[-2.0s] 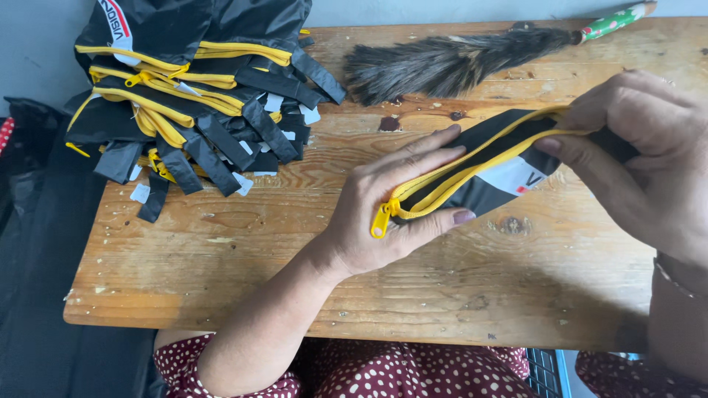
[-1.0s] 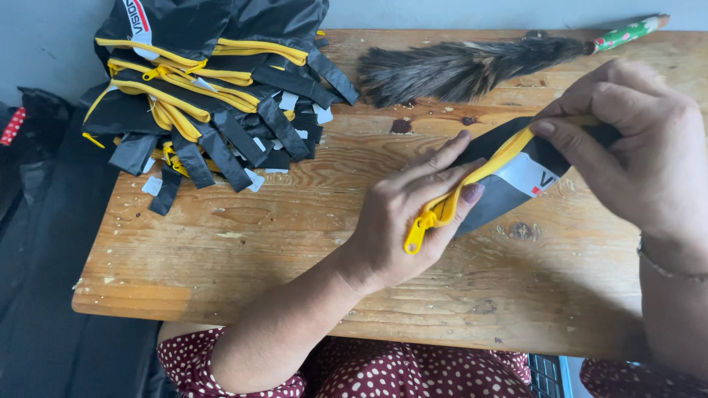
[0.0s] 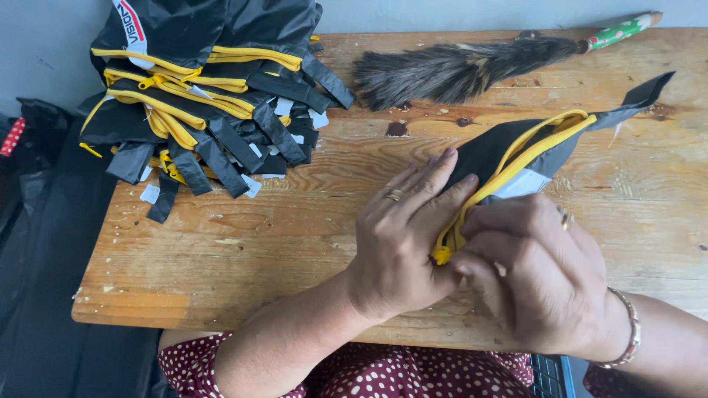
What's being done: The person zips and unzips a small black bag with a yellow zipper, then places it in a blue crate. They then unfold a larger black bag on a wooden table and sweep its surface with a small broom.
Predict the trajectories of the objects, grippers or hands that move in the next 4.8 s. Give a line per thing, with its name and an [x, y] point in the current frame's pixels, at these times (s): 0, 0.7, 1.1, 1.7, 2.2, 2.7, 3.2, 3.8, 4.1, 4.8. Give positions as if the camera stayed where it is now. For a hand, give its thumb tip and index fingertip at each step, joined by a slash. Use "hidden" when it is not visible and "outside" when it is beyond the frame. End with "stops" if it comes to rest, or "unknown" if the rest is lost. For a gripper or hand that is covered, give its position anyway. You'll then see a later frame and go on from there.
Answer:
small black pouch with yellow zipper: [509, 166] [495, 165] [499, 167] [459, 174] [428, 212] [436, 231] [433, 239] [414, 196] [428, 186] [454, 156]
left hand: [469, 244]/[474, 180] [477, 256]/[442, 257] [497, 261]/[455, 260] [372, 159]/[381, 162] [364, 125]/[346, 129] [434, 180]/[419, 139] [434, 196]/[429, 155] [372, 135]/[335, 125] [381, 102]/[351, 113] [423, 140]/[384, 99]
right hand: [465, 263]/[467, 242] [495, 239]/[497, 237] [518, 226]/[524, 227] [594, 54]/[584, 66] [460, 162]/[472, 117] [436, 214]/[449, 135] [431, 232]/[434, 160] [446, 158]/[474, 124] [446, 155]/[474, 95] [495, 175]/[556, 98]

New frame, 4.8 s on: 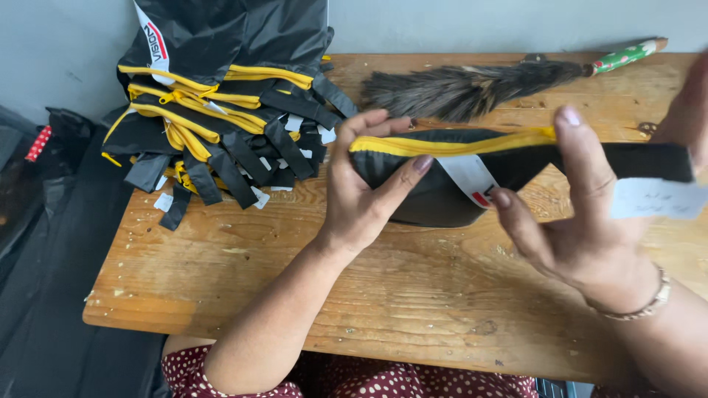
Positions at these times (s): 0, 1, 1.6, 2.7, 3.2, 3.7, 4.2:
small black pouch with yellow zipper: [454, 177] [444, 166] [454, 172] [449, 230] [455, 228] [447, 225] [447, 231]
left hand: [425, 161]/[389, 121] [438, 125]/[418, 136] [460, 189]/[433, 144] [400, 155]/[384, 151] [448, 187]/[434, 150] [450, 205]/[449, 158] [450, 208]/[450, 165]
right hand: [493, 196]/[550, 126] [452, 197]/[464, 141] [473, 165]/[492, 129] [469, 127]/[464, 143] [551, 111]/[570, 64] [418, 244]/[453, 157] [420, 248]/[453, 166]

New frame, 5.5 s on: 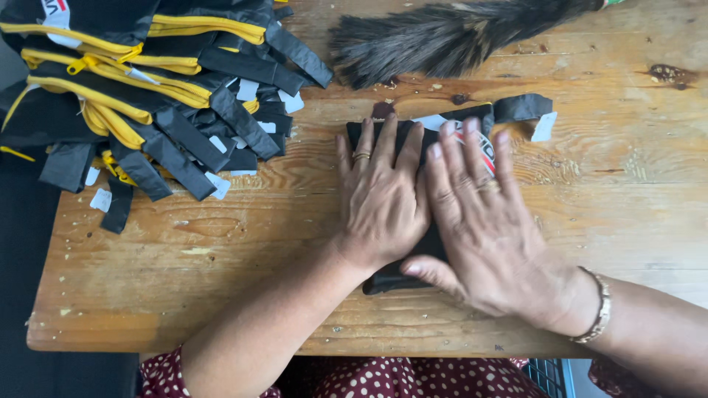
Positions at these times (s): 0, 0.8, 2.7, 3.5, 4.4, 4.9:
small black pouch with yellow zipper: [429, 199] [422, 196] [537, 239] [642, 317] [519, 304] [502, 286]
left hand: [431, 169]/[420, 126] [413, 155]/[383, 113] [449, 283]/[449, 237] [564, 320]/[618, 293] [511, 356]/[504, 327] [488, 350]/[516, 300]
right hand: [406, 270]/[438, 142] [416, 230]/[435, 133] unknown

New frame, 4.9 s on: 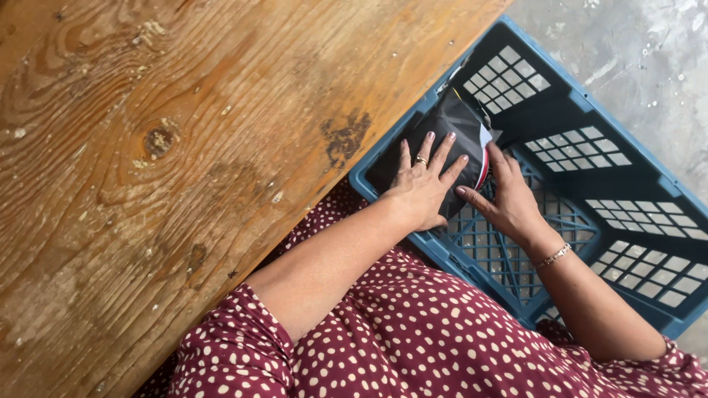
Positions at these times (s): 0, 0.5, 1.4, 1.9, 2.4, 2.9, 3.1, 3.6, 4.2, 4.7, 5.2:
small black pouch with yellow zipper: [442, 149] [441, 164] [435, 164] [436, 164] [445, 151] [450, 148] [443, 149] [454, 155] [453, 218] [453, 218] hidden
left hand: [444, 225]/[462, 158] [437, 236]/[461, 169] [451, 238]/[459, 193] [431, 238]/[445, 194] [452, 213]/[455, 177] [474, 224]/[455, 182] [470, 215]/[448, 184] [470, 214]/[459, 186] [391, 324]/[402, 293] outside outside
right hand: [456, 187]/[489, 140] [460, 188]/[480, 160] [472, 188]/[476, 152] [447, 221]/[453, 180] [470, 198]/[470, 164] [466, 206]/[456, 171] [462, 213]/[451, 174] [467, 211]/[459, 175] [429, 246]/[417, 235] [254, 364]/[232, 355] outside

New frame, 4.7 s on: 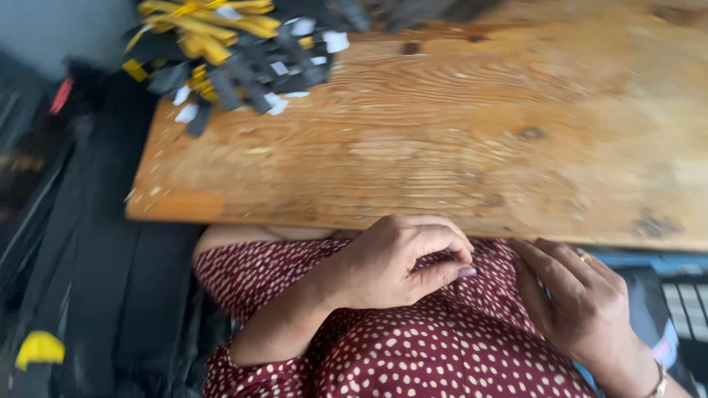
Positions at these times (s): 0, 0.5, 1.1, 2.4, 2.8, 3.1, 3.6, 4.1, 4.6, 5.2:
large folded black bag: [94, 221] [94, 221] [94, 221] [104, 126] [108, 141] [105, 153] [34, 179] [74, 181] [16, 228] outside
left hand: [470, 274]/[471, 263] [255, 225]/[261, 227] [246, 172]/[206, 150] [200, 139]/[197, 142] [192, 183]/[189, 180] [186, 134]/[179, 143] [185, 159]/[162, 153] [232, 157]/[180, 147] [194, 215]/[183, 181] [131, 288]/[68, 242]
right hand: [522, 265]/[516, 244] [408, 293]/[397, 269] [250, 243]/[244, 233] [219, 136]/[247, 137] [213, 121]/[269, 88] [207, 137]/[232, 102] [175, 147]/[183, 113] [206, 148]/[213, 135] [151, 124]/[153, 127] [30, 172]/outside

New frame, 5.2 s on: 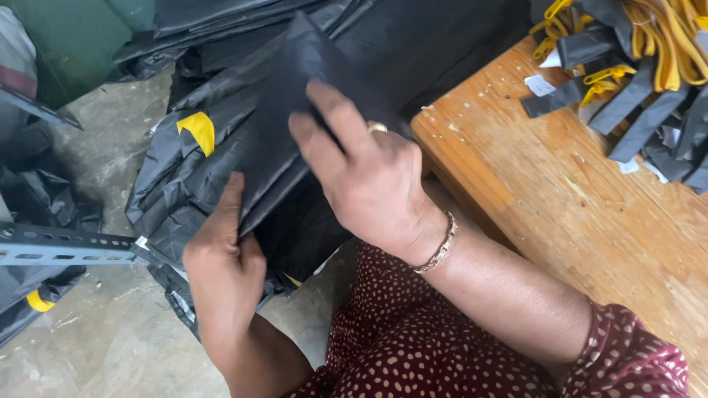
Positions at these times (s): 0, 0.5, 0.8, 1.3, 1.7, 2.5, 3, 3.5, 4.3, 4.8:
large folded black bag: [282, 127] [264, 135] [282, 125] [529, 189] [631, 270] outside outside outside outside outside
left hand: [236, 242]/[238, 175] [214, 268]/[218, 193] [228, 268]/[241, 202] [383, 228]/[422, 195] [558, 272]/[587, 253] outside outside outside outside outside
right hand: [338, 134]/[299, 113] [343, 153]/[289, 104] [299, 125]/[308, 134] [594, 221]/[598, 196] outside/[694, 312] outside outside outside outside outside

